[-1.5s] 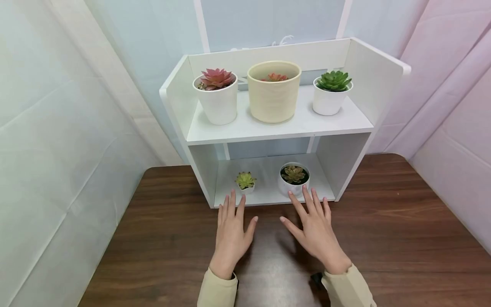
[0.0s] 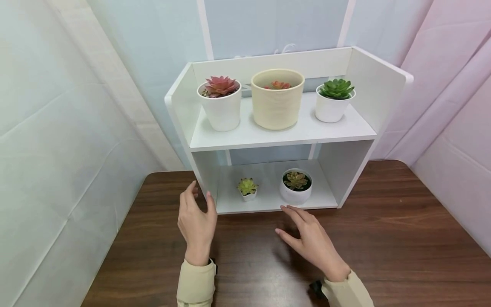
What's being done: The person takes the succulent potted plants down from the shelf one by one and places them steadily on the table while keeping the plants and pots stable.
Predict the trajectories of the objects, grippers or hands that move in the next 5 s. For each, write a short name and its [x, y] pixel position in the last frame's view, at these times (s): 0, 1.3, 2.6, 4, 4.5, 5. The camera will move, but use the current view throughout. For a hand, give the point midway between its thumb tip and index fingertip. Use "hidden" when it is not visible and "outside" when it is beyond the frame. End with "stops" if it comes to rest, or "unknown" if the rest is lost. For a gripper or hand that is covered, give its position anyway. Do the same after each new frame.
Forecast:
left hand: [203, 189] [199, 164] [209, 166] stops
right hand: [283, 222] [282, 221] [270, 202] [244, 122] [236, 112] [229, 105]

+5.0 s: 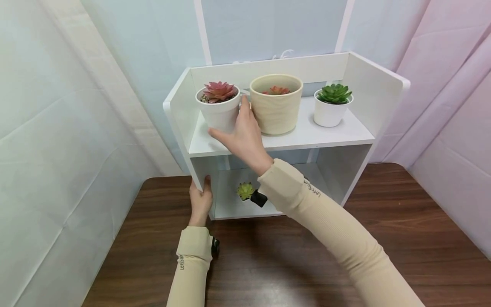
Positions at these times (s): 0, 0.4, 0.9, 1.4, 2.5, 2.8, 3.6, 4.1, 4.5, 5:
white pot with pink succulent: [219, 108] [219, 108] [219, 108] [219, 109] [220, 114] [222, 118] [227, 122] [225, 132] [228, 141] [231, 153]
right hand: [228, 109] [228, 107] [227, 106] [227, 108] [227, 115] [230, 119] [236, 124] [234, 135] [235, 145] [239, 158]

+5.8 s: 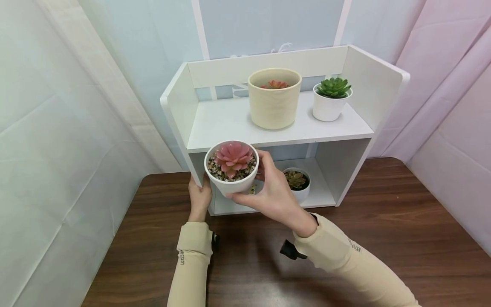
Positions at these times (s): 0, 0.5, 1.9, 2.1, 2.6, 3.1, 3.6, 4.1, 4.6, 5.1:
white pot with pink succulent: [232, 168] [237, 180] [243, 203] [243, 206] [243, 210] [246, 212] [245, 215] stops
right hand: [240, 175] [245, 187] [250, 211] [251, 213] [251, 217] [253, 218] [253, 222] stops

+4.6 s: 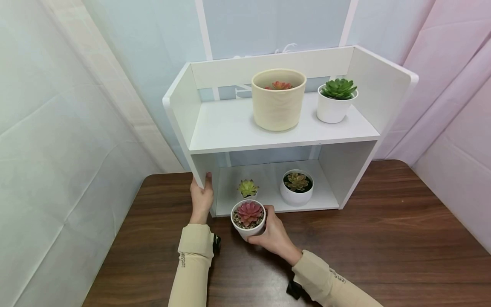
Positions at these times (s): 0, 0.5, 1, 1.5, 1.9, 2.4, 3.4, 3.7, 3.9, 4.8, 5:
right hand: [256, 226] [256, 226] [257, 228] [257, 228] [259, 227] [266, 221] [274, 185] [276, 178] [276, 173] [284, 152] [286, 146]

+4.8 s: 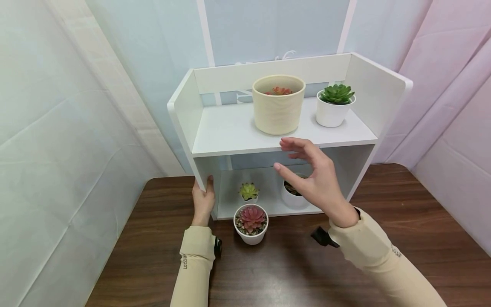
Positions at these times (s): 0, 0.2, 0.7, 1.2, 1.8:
right hand: [284, 155] [286, 149] [293, 136] [297, 125] [296, 118]

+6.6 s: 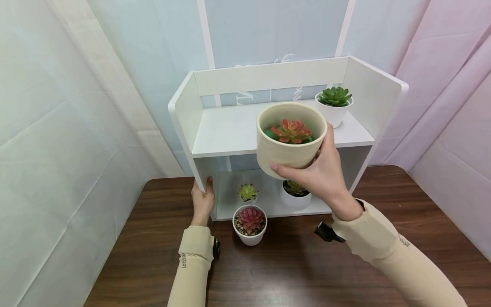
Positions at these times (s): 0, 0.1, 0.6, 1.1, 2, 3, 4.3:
large cream pot with orange-red succulent: [291, 140] [292, 143] [298, 160] [300, 175] [298, 195] [297, 209] [289, 218]
right hand: [294, 141] [296, 145] [301, 165] [304, 182] [303, 200] [303, 211] [297, 220]

